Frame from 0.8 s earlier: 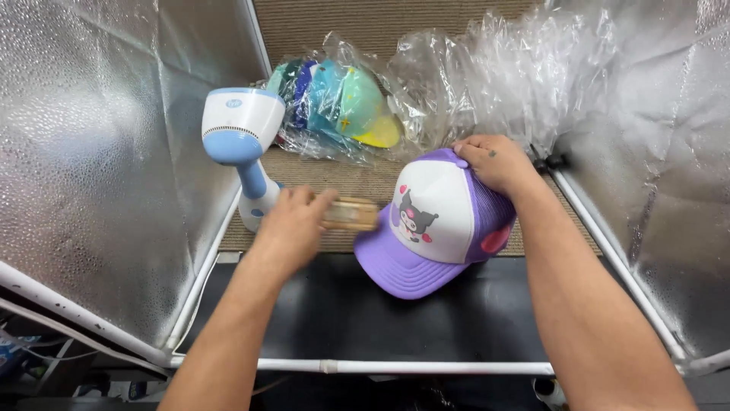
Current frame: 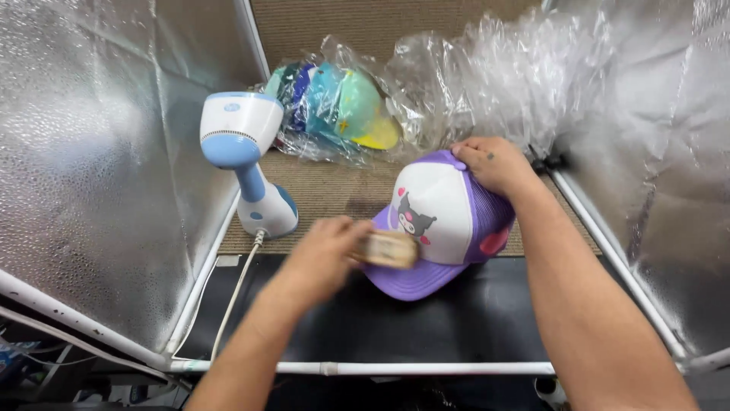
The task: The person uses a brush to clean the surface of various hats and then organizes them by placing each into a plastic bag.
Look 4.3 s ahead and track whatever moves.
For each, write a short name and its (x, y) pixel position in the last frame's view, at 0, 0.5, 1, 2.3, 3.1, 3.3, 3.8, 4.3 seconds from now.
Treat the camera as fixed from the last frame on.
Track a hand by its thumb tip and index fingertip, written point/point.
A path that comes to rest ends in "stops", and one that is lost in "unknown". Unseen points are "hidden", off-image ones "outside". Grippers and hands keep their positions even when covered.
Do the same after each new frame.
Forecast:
wooden cleaning brush: (383, 248) (369, 217) (360, 217) (434, 301) (377, 202) (340, 212) (406, 269) (448, 291)
left hand: (354, 266)/(372, 229) (381, 223)/(359, 228) (367, 231)/(343, 236) (401, 307)/(425, 266) (379, 208)/(364, 212) (352, 218)/(332, 220) (391, 290)/(369, 247) (423, 305)/(435, 264)

